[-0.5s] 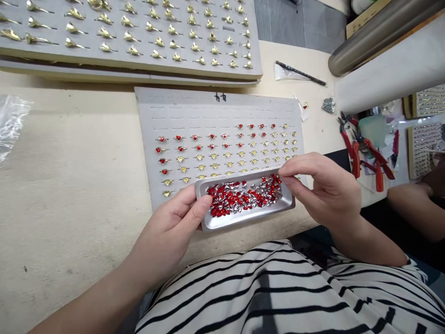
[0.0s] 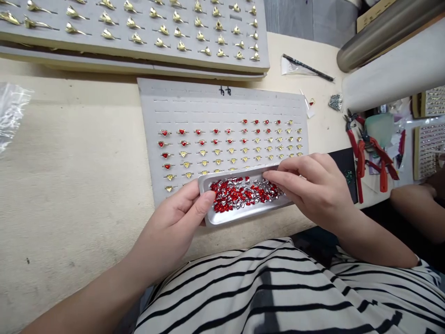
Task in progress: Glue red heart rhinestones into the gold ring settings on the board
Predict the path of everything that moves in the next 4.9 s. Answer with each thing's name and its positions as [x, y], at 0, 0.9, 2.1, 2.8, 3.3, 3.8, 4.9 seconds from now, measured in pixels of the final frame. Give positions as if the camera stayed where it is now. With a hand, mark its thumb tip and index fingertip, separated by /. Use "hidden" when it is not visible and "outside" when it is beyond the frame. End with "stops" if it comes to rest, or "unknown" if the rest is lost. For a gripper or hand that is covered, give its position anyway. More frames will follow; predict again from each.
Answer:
red heart rhinestone: hidden hidden [291, 155] [301, 156] [299, 153] [301, 151] [297, 146]
left hand: [216, 190]/[226, 177] [218, 195]/[226, 188] [218, 194]/[223, 194] stops
right hand: [279, 178]/[267, 176] [295, 151]/[293, 145] [293, 163]/[290, 157] [298, 163]/[300, 153] [298, 158]/[300, 154] [300, 154]/[303, 150] [300, 150]/[297, 145]

